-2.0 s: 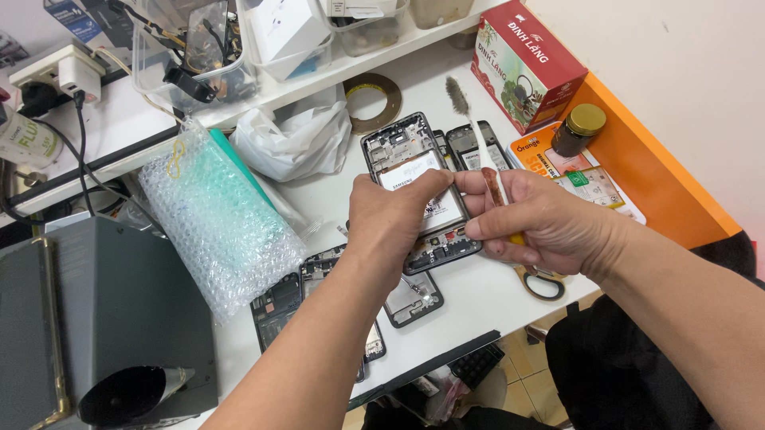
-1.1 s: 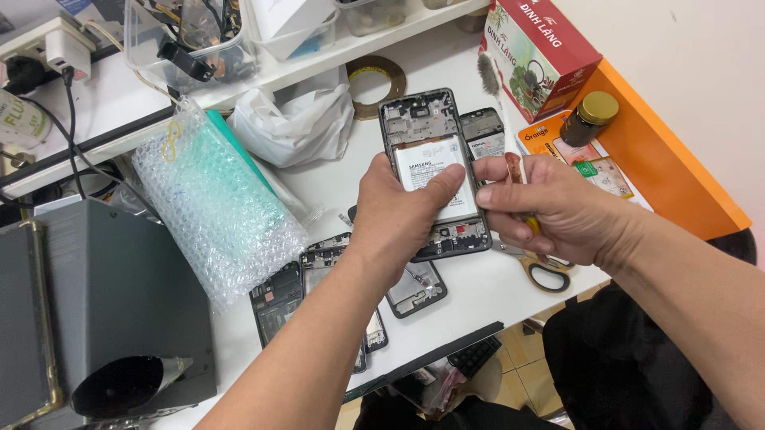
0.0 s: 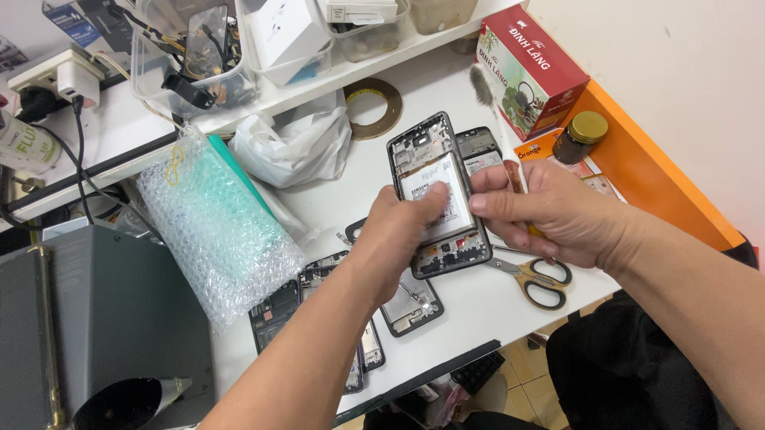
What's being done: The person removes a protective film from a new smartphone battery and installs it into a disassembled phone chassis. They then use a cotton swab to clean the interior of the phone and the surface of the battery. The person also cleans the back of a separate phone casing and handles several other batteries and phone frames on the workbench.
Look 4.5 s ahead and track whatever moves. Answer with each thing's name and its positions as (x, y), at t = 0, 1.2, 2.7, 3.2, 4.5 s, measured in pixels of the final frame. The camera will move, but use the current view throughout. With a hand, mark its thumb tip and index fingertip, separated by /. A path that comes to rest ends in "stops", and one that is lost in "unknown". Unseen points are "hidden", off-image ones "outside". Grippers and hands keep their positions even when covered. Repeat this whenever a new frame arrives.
black phone chassis: (439, 195) (497, 179) (503, 175) stops
white Samsung battery with QR code: (435, 197) (426, 176) (408, 246) stops
white toothbrush: (507, 149) (538, 148) (428, 130) (430, 119) (430, 92)
white plastic bag: (290, 143) (290, 143) (301, 138) (362, 164) (341, 150)
left hand: (442, 183)/(433, 191) (439, 196)/(433, 203) (334, 188)/(331, 181) (377, 192)/(361, 191) (307, 181)/(297, 118)
right hand: (476, 198)/(462, 206) (524, 191)/(517, 192) (414, 170)/(417, 178) (406, 150)/(408, 160) (413, 128)/(419, 121)

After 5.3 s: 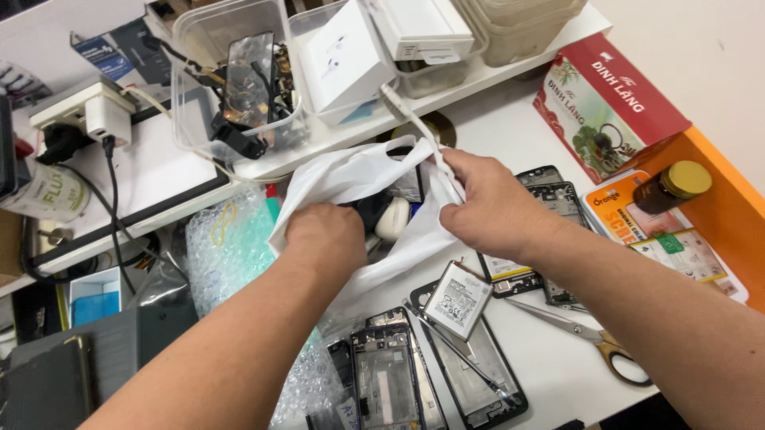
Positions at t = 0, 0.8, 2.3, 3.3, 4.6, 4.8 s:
white toothbrush: (433, 149) (511, 127) (482, 147) (461, 164) (514, 141) (462, 130)
white plastic bag: (365, 215) (367, 247) (358, 225) (371, 228) (365, 250) (365, 250)
silver battery with green strip: hidden (417, 154) (420, 208) (451, 205) (467, 182) (408, 164)
white battery with blue sticker: hidden hidden hidden hidden (347, 204) (298, 147)
left hand: (349, 245)/(343, 238) (403, 161)/(395, 113) (354, 270)/(379, 251) (360, 290)/(346, 277) (320, 201)/(329, 182) (287, 149)/(273, 132)
right hand: (446, 212)/(417, 170) (449, 171)/(453, 196) (432, 202)/(423, 214) (455, 189)/(468, 196) (477, 172)/(473, 178) (420, 162)/(427, 160)

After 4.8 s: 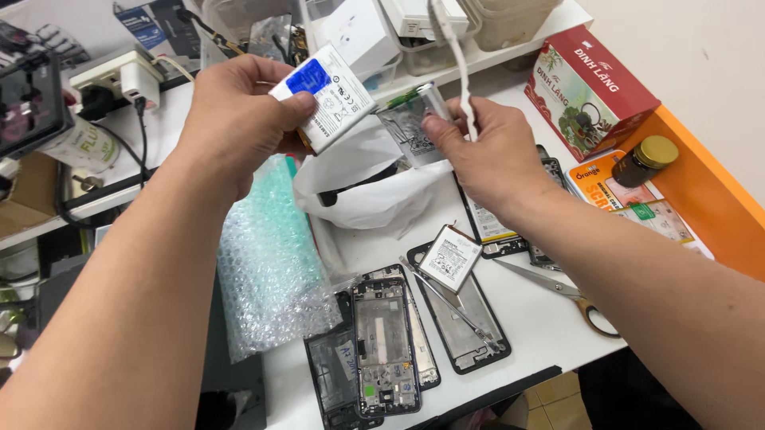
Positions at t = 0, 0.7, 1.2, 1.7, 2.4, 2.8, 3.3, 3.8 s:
black phone chassis: (550, 197) (550, 197) (550, 197) (526, 209) (521, 213) (518, 214) (524, 205) (531, 205)
white toothbrush: (465, 96) (547, 163) (571, 188) (545, 191) (553, 189) (546, 191) (525, 187) (565, 171)
white battery with blue sticker: (323, 98) (497, 196) (531, 219) (516, 224) (515, 228) (512, 228) (519, 220) (531, 215)
left hand: (313, 96)/(303, 84) (482, 160)/(447, 135) (488, 247)/(478, 229) (495, 253)/(480, 230) (502, 252)/(478, 232) (501, 256)/(479, 233) (513, 272)/(497, 249) (513, 251)/(498, 222)
right hand: (427, 122)/(433, 124) (505, 212)/(515, 215) (545, 226)/(549, 227) (532, 229)/(549, 225) (538, 239)/(548, 232) (532, 241)/(545, 231) (513, 245)/(549, 231) (549, 224)/(567, 210)

